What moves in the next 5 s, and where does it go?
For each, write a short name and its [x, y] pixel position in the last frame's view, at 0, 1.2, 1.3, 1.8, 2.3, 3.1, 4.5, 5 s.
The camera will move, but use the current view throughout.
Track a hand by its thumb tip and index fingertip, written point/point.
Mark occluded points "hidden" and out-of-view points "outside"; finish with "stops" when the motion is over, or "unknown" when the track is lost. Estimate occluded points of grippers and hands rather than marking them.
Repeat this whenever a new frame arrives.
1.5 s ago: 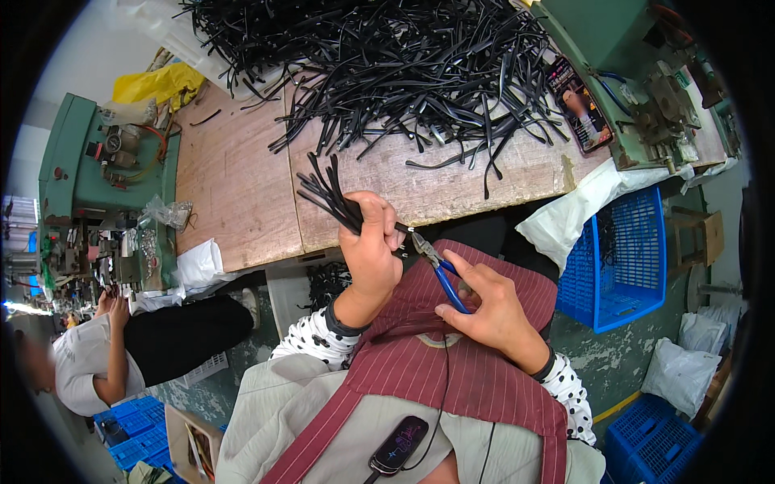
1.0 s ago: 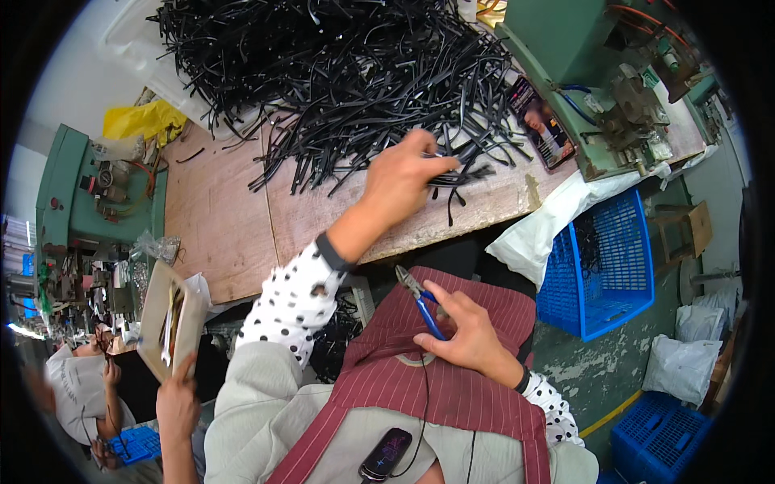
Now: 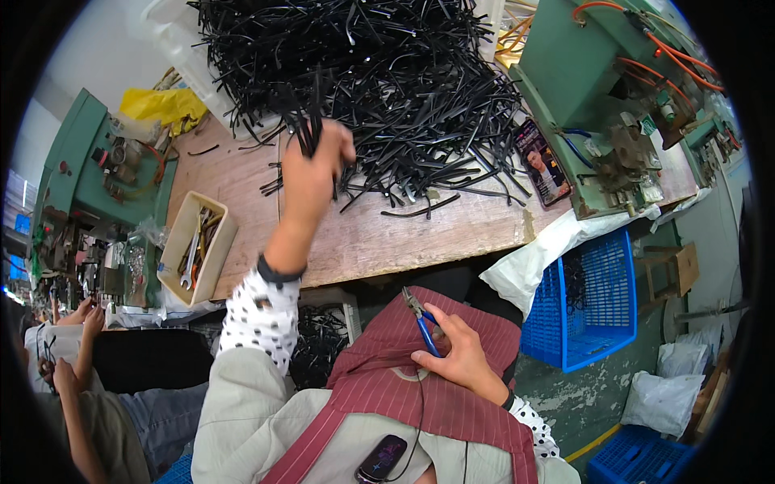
blue-handled cutting pliers: [421, 317] [389, 314] [390, 313] [391, 310] [404, 307] [439, 284] [386, 309] [391, 306]
bunch of black eyeglass temple arms: [309, 133] [332, 250] [330, 250] [310, 277] [319, 223] [365, 133] [306, 255] [314, 252]
left hand: [344, 130]/[350, 143] [328, 234]/[344, 264] [322, 238]/[343, 265] [318, 273]/[342, 278] [329, 209]/[341, 222] [391, 151]/[387, 145] [312, 251]/[334, 257] [322, 242]/[342, 250]
right hand: [412, 356]/[427, 305] [407, 347]/[400, 291] [407, 348]/[402, 291] [398, 354]/[398, 296] [400, 348]/[410, 296] [427, 320]/[438, 277] [397, 348]/[395, 291] [393, 350]/[398, 296]

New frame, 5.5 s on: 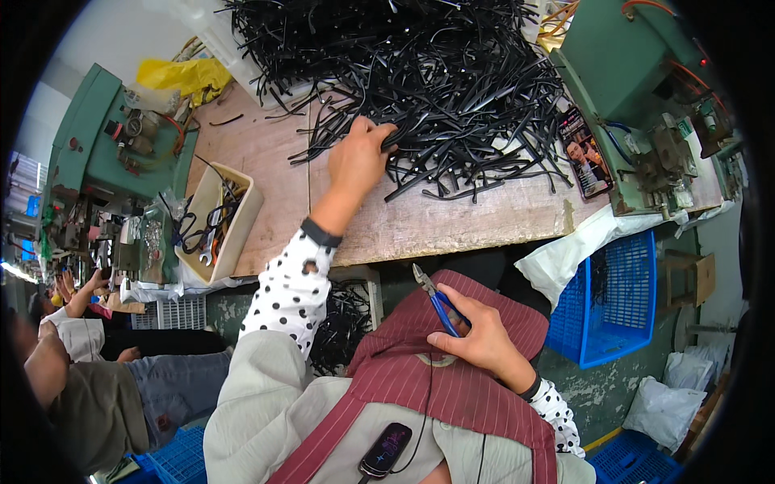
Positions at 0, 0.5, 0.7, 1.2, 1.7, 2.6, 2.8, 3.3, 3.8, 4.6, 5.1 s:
bunch of black eyeglass temple arms: [385, 139] [347, 183] [345, 210] [375, 225] [341, 260] [442, 108] [428, 87] [351, 104] [364, 130] [377, 216] [336, 248]
left hand: [390, 145]/[385, 133] [362, 187]/[356, 186] [349, 192]/[367, 205] [373, 211]/[391, 237] [367, 262]/[377, 254] [454, 128]/[446, 109] [434, 109]/[428, 100] [362, 124]/[352, 113] [372, 150]/[361, 147] [373, 205]/[393, 232] [369, 258]/[376, 242]
right hand: [430, 340]/[442, 285] [433, 337]/[448, 280] [440, 326]/[453, 266] [442, 329]/[442, 268] [431, 339]/[437, 276] [427, 342]/[440, 285] [431, 344]/[445, 287] [435, 340]/[449, 283] [431, 343]/[446, 286] [440, 326]/[443, 266] [434, 336]/[444, 269]

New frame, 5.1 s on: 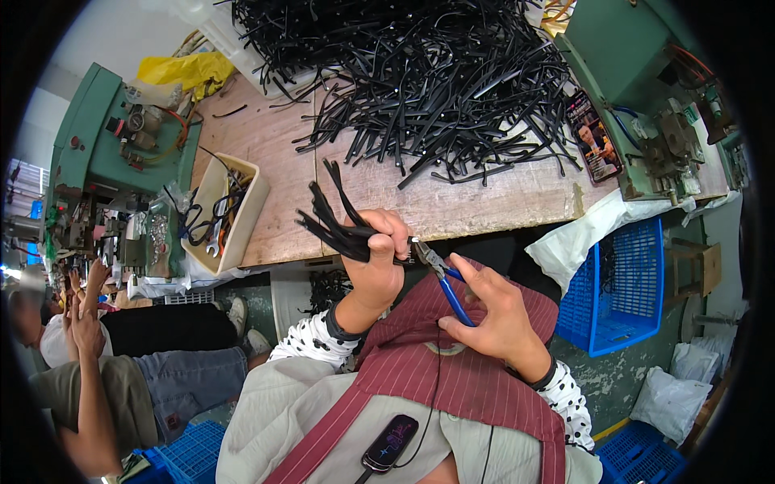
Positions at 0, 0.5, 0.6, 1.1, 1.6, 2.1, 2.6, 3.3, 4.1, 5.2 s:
bunch of black eyeglass temple arms: [345, 232] [365, 209] [358, 194] [371, 117] [368, 196] [359, 205] [354, 221] [390, 108] [365, 198] [353, 219]
left hand: [379, 241]/[386, 226] [368, 194]/[391, 206] [363, 175]/[385, 184] [387, 138]/[375, 135] [369, 183]/[383, 204] [373, 199]/[379, 223] [386, 219]/[389, 221] [406, 119]/[388, 119] [374, 193]/[392, 198] [384, 214]/[389, 218]
right hand: [446, 322]/[455, 253] [443, 317]/[454, 256] [446, 316]/[458, 256] [447, 322]/[463, 260] [446, 311]/[451, 246] [450, 317]/[449, 257] [444, 324]/[447, 261] [437, 329]/[447, 267] [445, 309]/[450, 247] [435, 320]/[443, 259]

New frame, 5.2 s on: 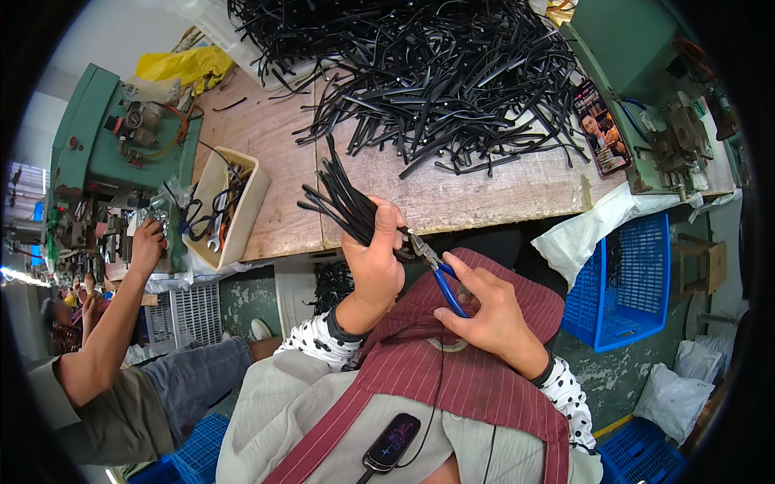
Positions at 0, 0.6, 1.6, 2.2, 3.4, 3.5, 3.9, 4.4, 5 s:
blue-handled cutting pliers: [438, 267] [442, 272] [454, 279] [448, 263] [442, 275] [441, 274] [440, 277] [440, 275] [470, 268]
bunch of black eyeglass temple arms: [352, 212] [355, 93] [403, 75] [341, 188] [331, 233] [335, 246] [351, 215] hidden hidden
left hand: [385, 207]/[390, 211] [354, 114]/[358, 100] [379, 95]/[385, 83] [342, 178]/[366, 192] [357, 248]/[377, 233] [375, 264]/[383, 239] [347, 200]/[371, 209] [311, 300]/[308, 281] [398, 125]/[399, 124]
right hand: [438, 315]/[447, 252] [438, 320]/[451, 259] [446, 325]/[463, 266] [453, 303]/[461, 237] [450, 325]/[451, 256] [445, 328]/[447, 258] [442, 323]/[445, 261] [439, 325]/[446, 264] [458, 314]/[476, 251]

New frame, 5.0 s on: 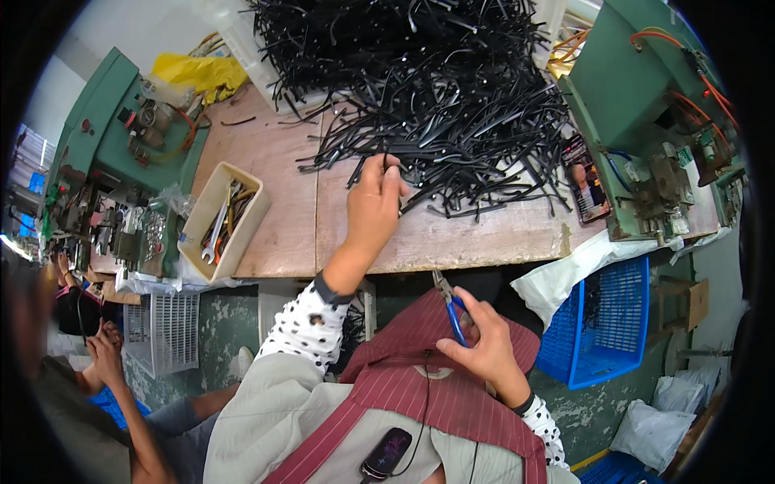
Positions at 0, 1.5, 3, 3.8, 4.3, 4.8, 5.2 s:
blue-handled cutting pliers: [452, 304] [427, 302] [435, 294] [418, 303] [418, 304] [498, 298] [636, 364]
small bunch of black eyeglass temple arms: [386, 163] [347, 255] [353, 210] [329, 242] [332, 240] [366, 169] [420, 145]
left hand: [397, 168]/[397, 166] [355, 271]/[377, 259] [349, 183]/[368, 211] [334, 228]/[359, 253] [340, 234]/[365, 253] [375, 171]/[385, 171] [416, 150]/[412, 147]
right hand: [438, 345]/[458, 289] [423, 349]/[434, 286] [433, 332]/[448, 273] [426, 341]/[428, 284] [419, 346]/[424, 287] [484, 329]/[506, 281] [619, 370]/[638, 355]

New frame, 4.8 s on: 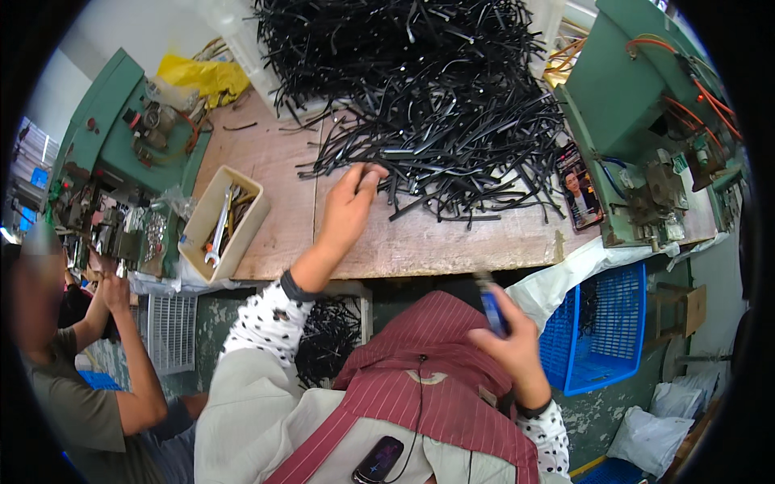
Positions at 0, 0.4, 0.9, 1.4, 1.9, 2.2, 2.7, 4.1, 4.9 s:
blue-handled cutting pliers: [490, 302] [630, 368] [663, 222] [529, 289] [147, 352] [428, 265] [421, 292] [418, 289] [416, 301]
small bunch of black eyeglass temple arms: [363, 175] [416, 154] [380, 141] [354, 234] [336, 219] [324, 210] [375, 230] [344, 233] [349, 223]
left hand: [372, 178]/[381, 178] [412, 158]/[408, 156] [375, 164]/[372, 154] [354, 242]/[344, 236] [366, 232]/[362, 229] [332, 218]/[344, 230] [369, 206]/[389, 234] [349, 220]/[367, 227] [364, 222]/[370, 234]
right hand: [477, 333]/[498, 286] [613, 374]/[632, 360] [621, 266]/[644, 212] [675, 71]/[658, 31] [213, 342]/[106, 294] [428, 307]/[425, 244] [433, 325]/[438, 266] [412, 332]/[424, 278] [418, 342]/[431, 284]

